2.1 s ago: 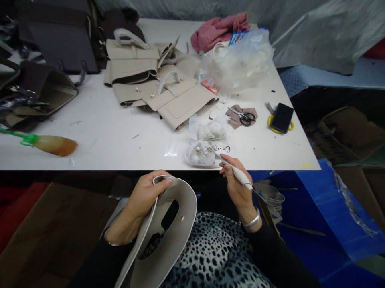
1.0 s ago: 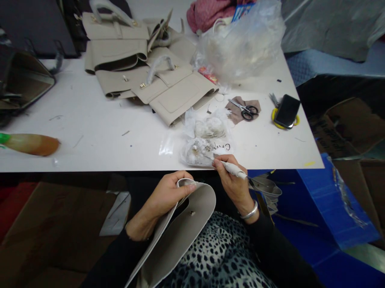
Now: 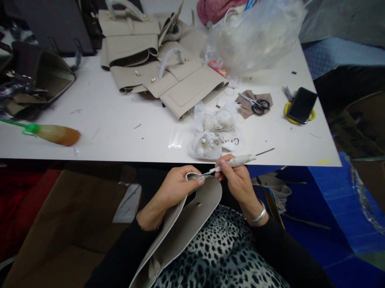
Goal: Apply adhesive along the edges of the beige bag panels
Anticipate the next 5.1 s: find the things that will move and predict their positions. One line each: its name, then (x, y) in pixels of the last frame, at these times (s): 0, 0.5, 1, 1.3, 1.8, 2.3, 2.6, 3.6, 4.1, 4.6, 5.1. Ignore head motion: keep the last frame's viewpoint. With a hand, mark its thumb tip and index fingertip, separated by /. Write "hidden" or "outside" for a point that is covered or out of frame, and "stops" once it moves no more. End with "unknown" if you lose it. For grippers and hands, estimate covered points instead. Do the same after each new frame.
white-wrapped glue applicator tool: (237, 162) (232, 161) (244, 160) (244, 157) (239, 161) (223, 159) (219, 161) (221, 219) (200, 225) (204, 228) (207, 226)
beige handbag shell: (179, 226) (180, 228) (183, 221) (176, 215) (158, 218) (165, 231) (166, 232) (163, 240) outside (160, 287) (157, 284)
left hand: (204, 181)/(201, 181) (205, 185)/(202, 187) (204, 186)/(200, 190) (189, 173)/(186, 176) (172, 164)/(168, 164) (181, 178)/(178, 179) (183, 180)/(180, 180) (177, 179)/(173, 177) (178, 212)/(173, 205) (201, 222)/(191, 216) (165, 206)/(177, 190)
right hand: (221, 160)/(216, 168) (214, 165)/(213, 173) (226, 159)/(221, 167) (231, 150)/(227, 152) (223, 154)/(220, 155) (203, 163)/(201, 169) (199, 166)/(198, 172) (198, 204)/(188, 197) (177, 223)/(186, 210) (180, 230)/(197, 221) (186, 224)/(198, 222)

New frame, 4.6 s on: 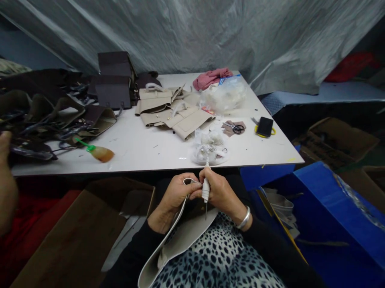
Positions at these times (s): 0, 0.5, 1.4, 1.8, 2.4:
white-wrapped glue applicator tool: (206, 189) (208, 191) (213, 192) (215, 193) (212, 195)
left hand: (204, 184)/(197, 187) (183, 171)/(188, 171) (187, 189)/(192, 189) stops
right hand: (191, 191)/(201, 185) (194, 187)/(202, 192) (199, 190)/(209, 197) stops

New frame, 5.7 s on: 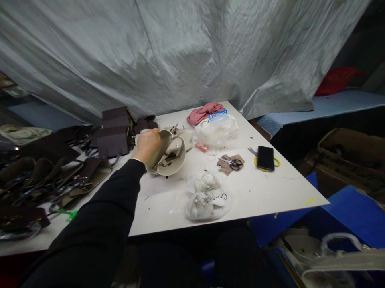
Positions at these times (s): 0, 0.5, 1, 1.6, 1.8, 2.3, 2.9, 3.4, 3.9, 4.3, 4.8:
white-wrapped glue applicator tool: hidden hidden outside outside outside (237, 232) (229, 208) (227, 209) (222, 211) (227, 209) (224, 212)
beige handbag shell: (164, 154) outside hidden hidden outside outside (181, 283) (180, 278) (180, 281) (179, 286) outside
left hand: (158, 134)/(158, 135) (59, 191)/(64, 200) unknown

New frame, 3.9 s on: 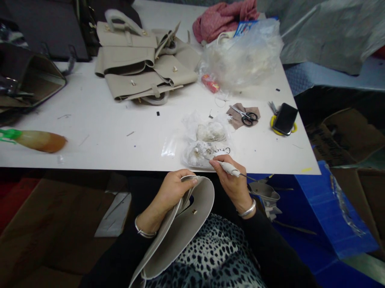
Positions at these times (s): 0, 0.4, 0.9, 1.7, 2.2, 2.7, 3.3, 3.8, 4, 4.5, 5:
white-wrapped glue applicator tool: (229, 168) (237, 168) (229, 169) (228, 171) (235, 168) (228, 175) (222, 167) (218, 169) (220, 181) (231, 213) (233, 213)
beige handbag shell: (177, 226) (176, 231) (178, 233) (179, 232) (171, 224) (166, 228) (168, 232) (171, 232) (171, 231) (169, 232) (147, 248)
left hand: (199, 181)/(197, 182) (201, 184)/(199, 185) (202, 187)/(201, 188) (203, 191)/(200, 192) (187, 175)/(182, 177) (182, 177)/(177, 177) (189, 183)/(183, 183) (190, 181)/(185, 181) (190, 181)/(185, 181) (186, 183)/(181, 181) (147, 185)/(140, 186)
right hand: (213, 162)/(213, 164) (220, 167)/(217, 169) (214, 169)/(211, 175) (211, 173)/(209, 179) (220, 161)/(217, 161) (213, 168)/(212, 166) (202, 171)/(201, 175) (199, 170)/(197, 173) (201, 178)/(198, 179) (210, 201)/(204, 191) (211, 198)/(211, 195)

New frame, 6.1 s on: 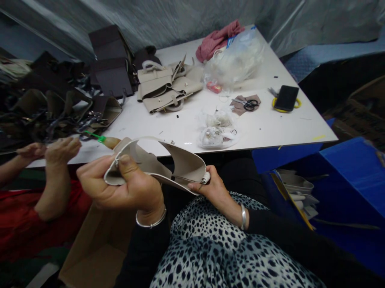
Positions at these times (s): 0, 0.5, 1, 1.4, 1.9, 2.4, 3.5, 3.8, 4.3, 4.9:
white-wrapped glue applicator tool: (206, 178) (213, 175) (212, 186) (207, 190) (211, 179) (211, 176) (202, 165) (206, 161) (248, 139) (239, 137)
beige handbag shell: (159, 164) (155, 165) (164, 182) (164, 187) (166, 191) (167, 208) (160, 211) (183, 189) (178, 182) (196, 182)
left hand: (129, 158)/(124, 165) (131, 166)/(117, 172) (128, 191)/(124, 191) (128, 196)/(128, 200) (130, 200)/(127, 211) (132, 232)/(133, 252) (187, 170)/(195, 162) (199, 164)/(201, 160) (196, 150)/(196, 153) (211, 153)/(213, 155)
right hand: (189, 184)/(201, 174) (196, 177)/(208, 171) (193, 184)/(199, 181) (189, 188)/(193, 188) (195, 177)/(200, 177) (193, 175)/(198, 176) (187, 162)/(189, 166) (191, 157)/(194, 162) (237, 129)/(229, 128) (223, 132)/(225, 136)

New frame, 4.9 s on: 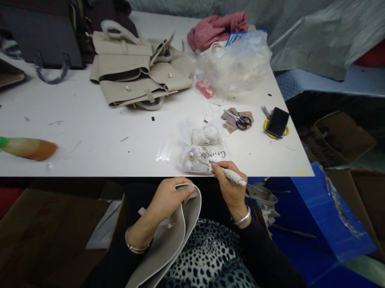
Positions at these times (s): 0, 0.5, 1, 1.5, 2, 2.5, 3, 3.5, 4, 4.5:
white-wrapped glue applicator tool: (233, 176) (231, 171) (227, 172) (229, 173) (225, 177) (223, 176) (230, 167) (226, 172) (225, 174) (218, 179)
beige handbag shell: (168, 238) (168, 236) (166, 242) (166, 247) (167, 250) (170, 247) (166, 241) (163, 240) (160, 246) (161, 250)
left hand: (194, 188)/(196, 189) (194, 188)/(194, 189) (192, 188)/(192, 189) (196, 192)/(194, 192) (198, 195)/(196, 196) (197, 197)/(194, 199) (190, 190)/(189, 193) (187, 189)/(186, 189) (186, 191)/(183, 193) (189, 196)/(186, 196)
right hand: (214, 166)/(215, 169) (211, 164)/(212, 170) (210, 168)/(210, 168) (214, 173)/(212, 177) (208, 179)/(207, 184) (206, 181)/(206, 187) (216, 162)/(213, 165) (211, 167)/(209, 168) (208, 175)/(205, 179) (201, 182)/(200, 186)

